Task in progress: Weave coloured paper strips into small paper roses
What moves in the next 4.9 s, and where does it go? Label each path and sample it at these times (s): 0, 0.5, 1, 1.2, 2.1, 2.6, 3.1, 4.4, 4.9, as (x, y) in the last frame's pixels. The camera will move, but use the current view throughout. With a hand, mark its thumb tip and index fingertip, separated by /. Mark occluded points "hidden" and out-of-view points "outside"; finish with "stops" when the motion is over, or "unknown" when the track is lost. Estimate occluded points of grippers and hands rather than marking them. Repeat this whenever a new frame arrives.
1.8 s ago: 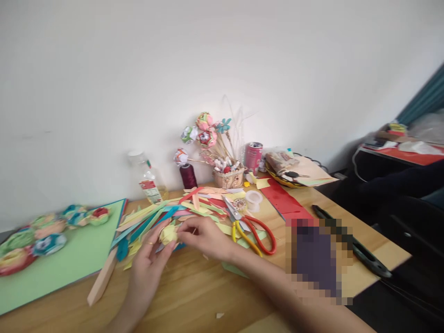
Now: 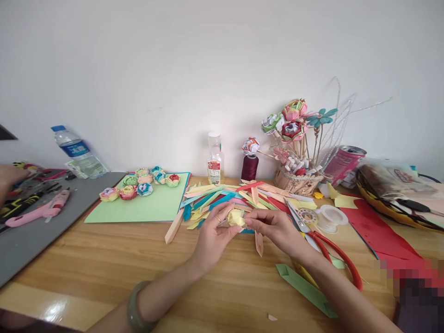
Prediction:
left hand: (239, 226)/(237, 205) (242, 230)/(240, 207) (243, 230)/(240, 207) (240, 227)/(238, 206) (239, 224)/(236, 209) (239, 223)/(236, 210) (239, 226)/(236, 210) (240, 229)/(238, 212) (243, 233)/(243, 216)
right hand: (244, 220)/(242, 227) (242, 224)/(247, 232) (243, 225)/(246, 232) (243, 222)/(244, 230) (242, 223)/(243, 232) (241, 225)/(242, 232) (241, 227)/(245, 234) (243, 221)/(244, 223) (244, 228)/(250, 238)

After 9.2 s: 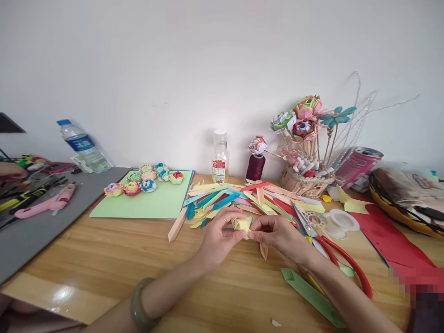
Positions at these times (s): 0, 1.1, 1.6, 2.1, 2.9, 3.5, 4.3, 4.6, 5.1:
yellow paper rose with green-blue centre: (242, 226) (243, 226) (243, 226) (244, 240) (240, 245) (240, 253) (243, 228) (244, 231) (240, 218)
left hand: (246, 232)/(247, 220) (248, 234)/(248, 221) (249, 234)/(249, 222) (241, 219)/(249, 230) (241, 219)/(248, 240) (246, 228)/(257, 253) (226, 207)/(249, 214) (232, 211)/(248, 224) (234, 216)/(240, 202)
right hand: (246, 233)/(252, 239) (247, 238)/(256, 241) (245, 239)/(254, 241) (248, 230)/(247, 231) (243, 230)/(242, 230) (240, 234)/(242, 240) (248, 235)/(239, 221) (257, 237)/(241, 229) (253, 228)/(247, 224)

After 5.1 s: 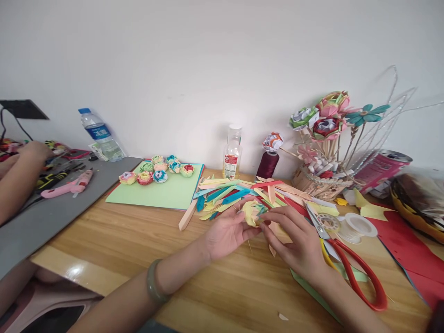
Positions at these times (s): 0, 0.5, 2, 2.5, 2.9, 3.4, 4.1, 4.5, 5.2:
yellow paper rose with green-blue centre: (253, 214) (249, 212) (251, 208) (253, 212) (253, 215) (249, 218) (247, 215) (251, 217) (257, 224)
left hand: (247, 212)/(253, 198) (254, 222)/(247, 201) (245, 204)/(250, 204) (246, 217)/(253, 196) (244, 205)/(255, 199) (249, 211)/(255, 205) (257, 228)/(254, 205) (258, 229)/(257, 208) (258, 231)/(264, 217)
right hand: (266, 224)/(261, 220) (261, 221)/(257, 219) (268, 211)/(267, 221) (265, 211)/(267, 226) (262, 218)/(264, 226) (265, 221)/(271, 231) (262, 219)/(256, 221) (263, 220)/(259, 221) (264, 222)/(269, 232)

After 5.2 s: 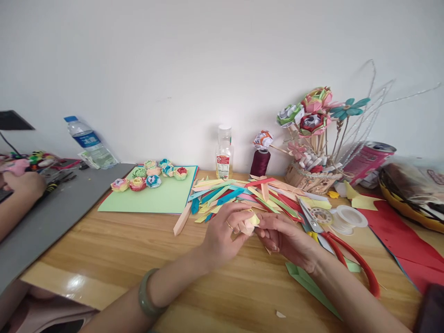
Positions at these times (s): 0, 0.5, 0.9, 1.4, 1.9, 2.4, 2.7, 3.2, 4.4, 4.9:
yellow paper rose with green-blue centre: (249, 223) (250, 224) (249, 221) (250, 223) (249, 222) (249, 222) (250, 222) (247, 217) (244, 214) (244, 213)
left hand: (251, 230)/(256, 216) (251, 232)/(257, 217) (252, 231)/(255, 212) (250, 230)/(258, 216) (244, 225)/(256, 215) (246, 226)/(257, 217) (247, 227)/(257, 215) (246, 217)/(247, 204) (248, 223)/(241, 209) (247, 224)/(241, 210)
right hand: (256, 220)/(262, 230) (257, 221)/(266, 233) (256, 218)/(262, 226) (257, 219)/(263, 230) (252, 218)/(255, 223) (254, 220)/(253, 221) (255, 219)/(260, 229) (254, 221)/(258, 225) (254, 220)/(253, 225) (253, 221)/(253, 222)

